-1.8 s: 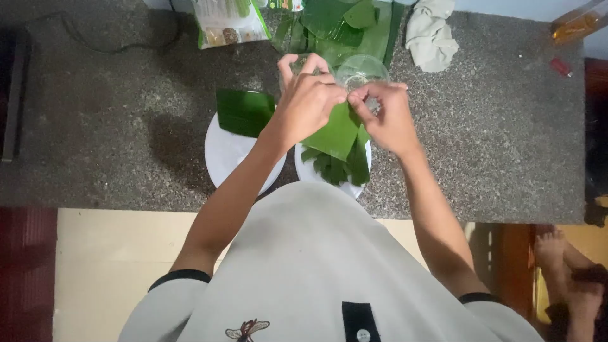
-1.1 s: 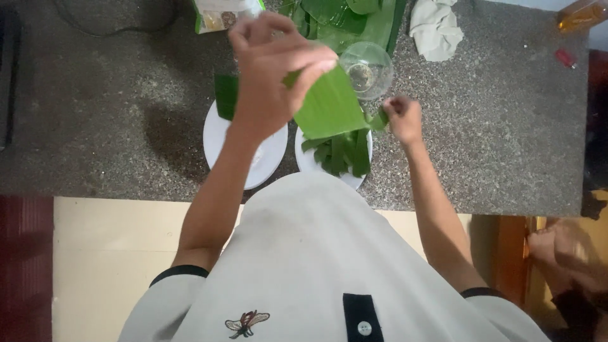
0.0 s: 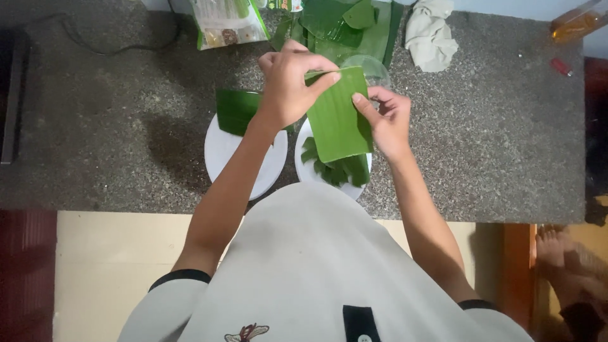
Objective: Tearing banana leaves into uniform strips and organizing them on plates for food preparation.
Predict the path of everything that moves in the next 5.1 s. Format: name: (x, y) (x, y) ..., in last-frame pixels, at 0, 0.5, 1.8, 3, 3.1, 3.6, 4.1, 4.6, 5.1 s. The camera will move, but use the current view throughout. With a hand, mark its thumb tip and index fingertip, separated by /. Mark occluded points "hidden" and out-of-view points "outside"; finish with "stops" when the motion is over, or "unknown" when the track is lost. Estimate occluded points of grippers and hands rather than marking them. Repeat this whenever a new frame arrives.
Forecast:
light green banana leaf piece: (340, 114) (332, 132) (330, 112) (335, 129) (336, 132) (346, 133) (338, 117) (337, 127) (348, 121)
left hand: (339, 76)/(336, 70) (344, 100)/(342, 103) (334, 68)/(340, 58) (340, 87)/(339, 95) (337, 87)/(337, 100) (354, 94)/(354, 92) (337, 62)/(342, 54) (343, 78)/(344, 69) (338, 81)/(338, 77)
right hand: (354, 97)/(350, 99) (345, 99)/(345, 96) (376, 94)/(352, 99) (345, 94)/(345, 93) (349, 93)/(345, 94) (363, 104)/(359, 111) (375, 113)/(367, 120) (348, 99)/(345, 91) (350, 100)/(349, 97)

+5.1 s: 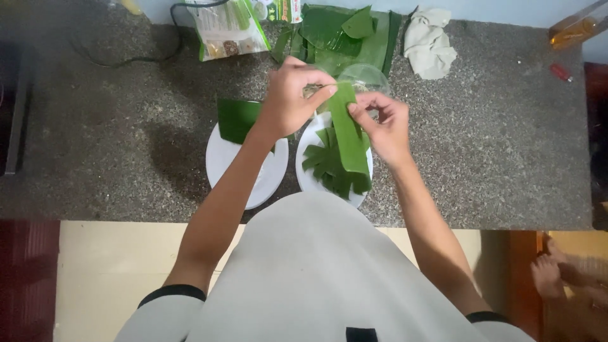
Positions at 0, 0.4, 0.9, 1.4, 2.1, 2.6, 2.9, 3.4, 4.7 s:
light green banana leaf piece: (348, 128) (343, 131) (341, 138) (349, 143) (317, 120) (322, 150) (322, 150) hidden hidden
dark green square banana leaf piece: (240, 121) (240, 121) (240, 121) (240, 121) (240, 121) (240, 121) (240, 121) (237, 109) (317, 136)
banana leaf strip: hidden hidden hidden (364, 134) (369, 159) (353, 155) (353, 155) hidden hidden
left hand: (336, 89)/(336, 85) (340, 95)/(339, 92) (335, 100)/(337, 99) (344, 100)/(348, 103) (296, 73)/(299, 70) (246, 122)/(222, 123) (226, 121)/(208, 120) (224, 122)/(212, 122) (321, 112)/(311, 109)
right hand: (349, 107)/(348, 105) (342, 89)/(337, 90) (346, 91)/(342, 98) (352, 102)/(347, 103) (387, 138)/(384, 142) (390, 155)/(393, 152) (387, 169)/(389, 165) (381, 162)/(386, 156) (333, 116)/(329, 118)

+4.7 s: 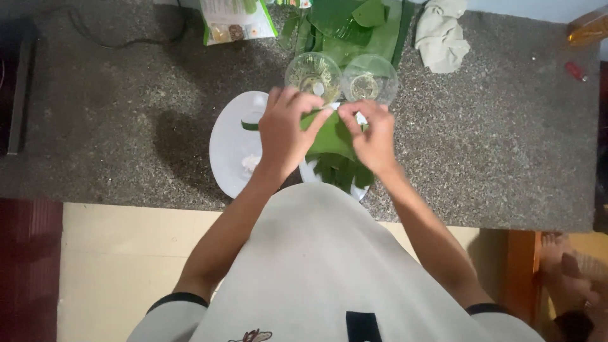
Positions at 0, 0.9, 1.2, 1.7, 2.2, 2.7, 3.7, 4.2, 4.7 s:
dark green square banana leaf piece: (328, 136) (321, 158) (313, 166) (316, 149) (60, 180) hidden (241, 148) (195, 125) outside
thin banana leaf sliver: hidden hidden hidden hidden hidden (254, 116) hidden hidden (196, 126)
left hand: (329, 106)/(320, 103) (343, 118)/(340, 118) (340, 119)/(334, 124) (328, 113)/(325, 113) (153, 90)/(156, 91) (145, 106)/(142, 105) (277, 114)/(277, 125) (250, 98)/(237, 89) (158, 100)/(158, 102)
right hand: (341, 110)/(337, 113) (350, 118)/(343, 116) (346, 123)/(340, 123) (352, 116)/(349, 123) (361, 127)/(355, 127) (299, 128)/(301, 129) (288, 117)/(280, 117) (330, 113)/(330, 126) (304, 119)/(301, 119)

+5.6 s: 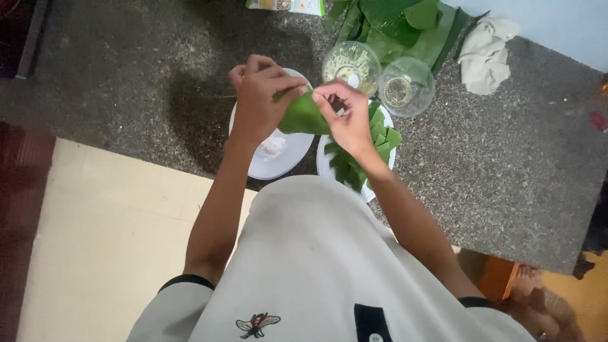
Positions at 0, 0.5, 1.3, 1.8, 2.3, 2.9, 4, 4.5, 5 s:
dark green square banana leaf piece: (302, 114) (315, 119) (310, 125) (235, 91) (224, 97) (301, 116) (320, 131) (233, 103) (233, 111)
left hand: (308, 90)/(307, 82) (313, 93)/(313, 99) (309, 99)/(303, 100) (210, 65)/(209, 67) (210, 76)/(208, 78) (301, 97)/(300, 92) (324, 97)/(321, 106) (214, 63)/(207, 66) (215, 84)/(213, 89)
right hand: (314, 96)/(310, 94) (323, 96)/(320, 98) (336, 110)/(333, 113) (367, 131)/(366, 130) (320, 104)/(319, 102) (312, 103)/(309, 102) (341, 99)/(335, 102) (366, 136)/(365, 132) (326, 111)/(326, 116)

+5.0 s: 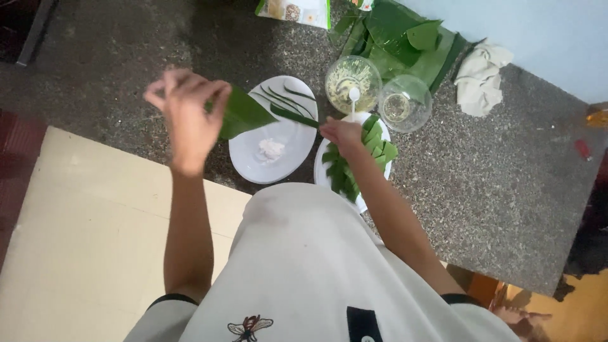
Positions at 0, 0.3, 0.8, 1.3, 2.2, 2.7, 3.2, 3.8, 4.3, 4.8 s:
dark green square banana leaf piece: (241, 112) (295, 123) (316, 129) (320, 130) (317, 144) (298, 119) (228, 107) (307, 128) (332, 128) (339, 141)
left hand: (226, 84)/(223, 89) (298, 99)/(293, 100) (316, 101)/(316, 102) (323, 103)/(319, 112) (312, 110)/(312, 125) (289, 84)/(283, 81) (207, 86)/(210, 89) (308, 105)/(304, 105) (334, 111)/(333, 112) (343, 116)/(338, 122)
right hand: (329, 119)/(329, 124) (309, 102)/(307, 94) (329, 109)/(326, 106) (333, 107)/(328, 110) (332, 122)/(329, 127) (375, 133)/(373, 139) (334, 117)/(333, 120) (320, 116)/(319, 105) (344, 121)/(340, 118) (347, 119)/(347, 122)

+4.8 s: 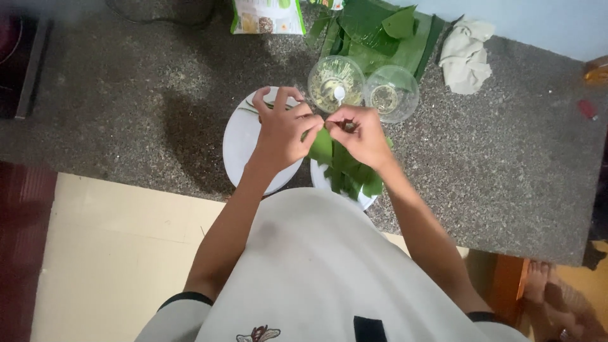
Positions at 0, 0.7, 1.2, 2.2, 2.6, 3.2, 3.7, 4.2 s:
dark green square banana leaf piece: (321, 146) (241, 118) (217, 133) (302, 147) (297, 154) (306, 147) (315, 157) (271, 117)
left hand: (321, 121)/(317, 128) (220, 98)/(222, 102) (198, 120)/(199, 121) (298, 117)/(298, 119) (304, 123)/(303, 123) (294, 118)/(305, 133) (302, 129)/(313, 141) (253, 87)/(247, 85)
right hand: (325, 123)/(325, 126) (390, 145)/(390, 142) (310, 118)/(310, 124) (310, 129)/(302, 126) (310, 125)/(305, 121) (323, 127)/(314, 128) (330, 136)/(324, 136) (378, 155)/(376, 160)

